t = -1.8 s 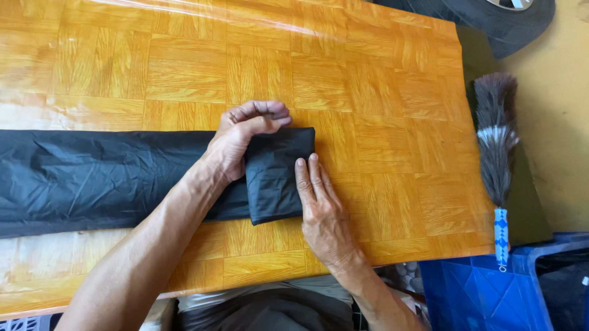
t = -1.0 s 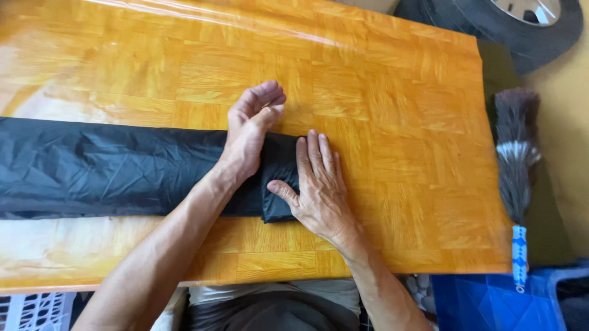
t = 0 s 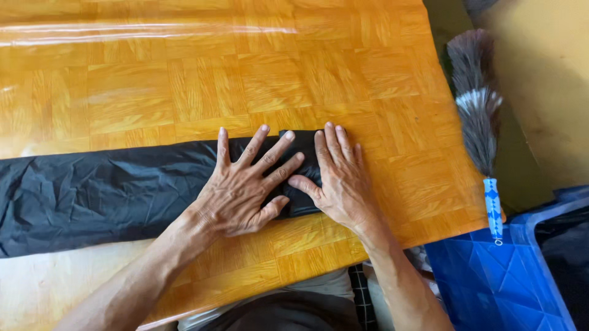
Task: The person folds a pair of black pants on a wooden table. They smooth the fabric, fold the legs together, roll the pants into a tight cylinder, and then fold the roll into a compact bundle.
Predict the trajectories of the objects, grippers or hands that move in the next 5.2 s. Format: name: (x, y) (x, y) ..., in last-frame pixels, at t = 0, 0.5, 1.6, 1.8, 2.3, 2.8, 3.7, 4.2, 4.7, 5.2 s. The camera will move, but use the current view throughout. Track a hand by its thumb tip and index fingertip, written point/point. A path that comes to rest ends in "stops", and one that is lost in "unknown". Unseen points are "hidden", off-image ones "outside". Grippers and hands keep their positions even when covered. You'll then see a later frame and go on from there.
black pants: (161, 188) (177, 193) (176, 190) (180, 189) (163, 193) (173, 191) (177, 191) (168, 195) (175, 190) (168, 193)
left hand: (286, 201)/(304, 155) (297, 202)/(300, 156) (297, 201)/(297, 155) (297, 201)/(296, 158) (297, 202)/(291, 147) (296, 201)/(292, 147) (299, 204)/(293, 149) (302, 211)/(277, 136) (299, 219)/(280, 143) (297, 216)/(286, 147)
right hand: (291, 183)/(317, 136) (354, 120)/(348, 103) (325, 111)/(331, 95) (292, 161)/(320, 123) (294, 162)/(303, 124) (356, 135)/(352, 123) (294, 153)/(306, 117) (277, 170)/(291, 126) (282, 171)/(295, 122) (296, 198)/(327, 154)

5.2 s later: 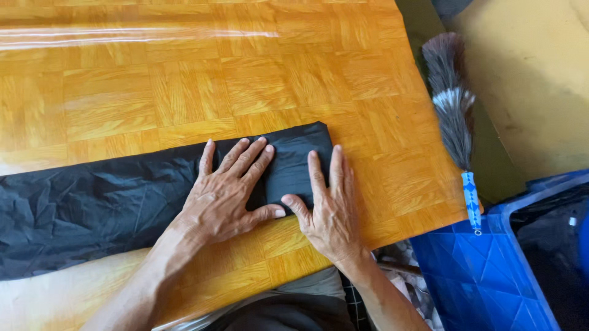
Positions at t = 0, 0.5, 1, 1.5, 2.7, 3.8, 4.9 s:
black pants: (152, 198) (153, 197) (121, 182) (141, 180) (144, 183) (134, 175) (148, 163)
left hand: (284, 215)/(271, 148) (283, 213)/(268, 147) (263, 192)/(253, 129) (264, 192)/(256, 134) (266, 187)/(255, 134) (254, 185)/(231, 136) (94, 181)/(94, 193)
right hand: (283, 198)/(312, 153) (283, 176)/(290, 129) (262, 165)/(270, 118) (324, 122)/(317, 108) (278, 88)/(288, 102) (242, 141)/(237, 110) (243, 134)/(244, 106)

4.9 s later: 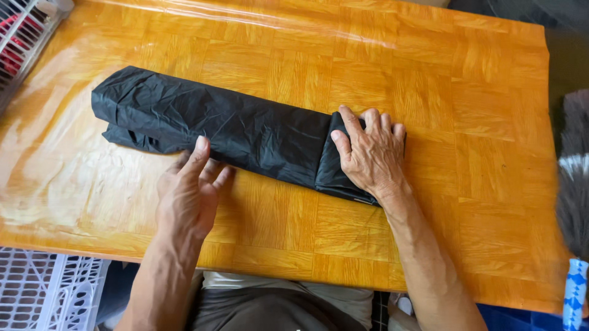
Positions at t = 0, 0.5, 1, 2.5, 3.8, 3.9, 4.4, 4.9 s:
black pants: (248, 133) (249, 127) (247, 127) (232, 122) (301, 150) (305, 151) (309, 153) (312, 150)
left hand: (211, 134)/(202, 144) (240, 96)/(210, 109) (229, 117)/(207, 124) (227, 126)/(215, 111) (232, 141)/(271, 109) (231, 141)/(273, 111) (242, 146)/(263, 101) (266, 148)/(287, 128)
right hand: (333, 134)/(342, 108) (334, 134)/(343, 108) (334, 134)/(343, 108) (249, 113)/(236, 94) (335, 44)/(293, 69) (308, 71)/(289, 90) (278, 106)/(295, 105) (307, 70)/(296, 80)

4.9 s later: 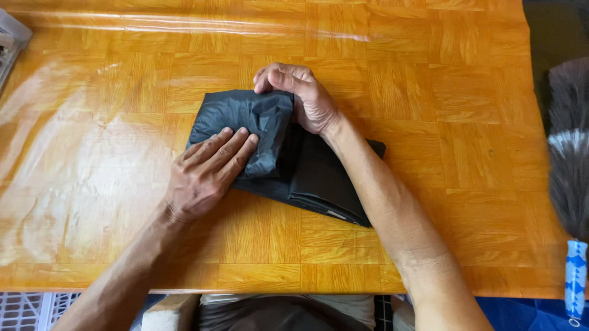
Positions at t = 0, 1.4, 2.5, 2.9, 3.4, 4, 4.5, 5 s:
black pants: (285, 158) (290, 165) (290, 162) (288, 166) (283, 166) (288, 162) (316, 162) (332, 162)
left hand: (236, 162)/(256, 138) (257, 194)/(278, 152) (294, 173)/(289, 163) (288, 182)/(294, 153) (289, 188)/(305, 141) (302, 186)/(305, 131) (329, 177)/(328, 126) (354, 176)/(345, 126)
right hand: (270, 75)/(261, 86) (251, 121)/(250, 111) (315, 133)/(335, 130) (330, 127)/(341, 132) (320, 124)/(332, 128) (312, 127)/(326, 115) (327, 169)/(362, 127) (348, 155)/(359, 119)

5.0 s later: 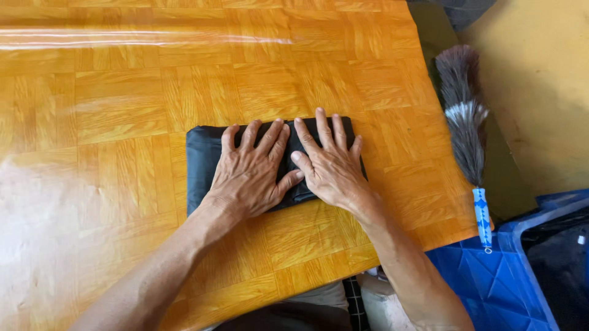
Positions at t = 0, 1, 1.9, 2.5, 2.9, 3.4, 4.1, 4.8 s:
left hand: (304, 175)/(286, 129) (206, 137)/(201, 125) (208, 129)/(195, 138) (269, 156)/(248, 116) (275, 163)/(271, 124) (272, 171)/(278, 136) (280, 171)/(285, 140) (275, 171)/(276, 145)
right hand: (294, 156)/(297, 120) (269, 168)/(284, 122) (269, 165)/(284, 122) (269, 167)/(285, 122) (272, 167)/(286, 121) (278, 168)/(286, 124) (308, 152)/(348, 107) (349, 83)/(292, 107)

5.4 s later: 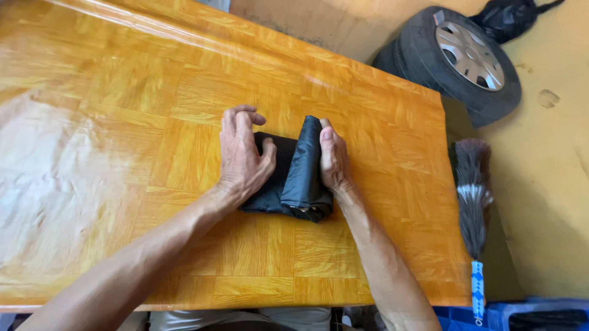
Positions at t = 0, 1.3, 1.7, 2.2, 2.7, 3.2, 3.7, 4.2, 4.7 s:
black pants: (290, 175) (294, 156) (307, 160) (314, 155) (310, 151) (304, 155) (321, 189) (324, 194) (318, 198)
left hand: (267, 144)/(260, 126) (280, 170)/(262, 109) (283, 175)/(285, 130) (298, 168)/(281, 130) (292, 162)/(286, 134) (299, 170)/(290, 116) (302, 201)/(305, 152) (311, 208)/(315, 139) (305, 206)/(308, 158)
right hand: (327, 128)/(316, 115) (306, 133)/(344, 103) (332, 146)/(334, 138) (352, 132)/(369, 123) (266, 147)/(286, 146) (300, 125)/(295, 126) (301, 150)/(294, 150) (311, 161)/(295, 144) (306, 158)/(299, 160)

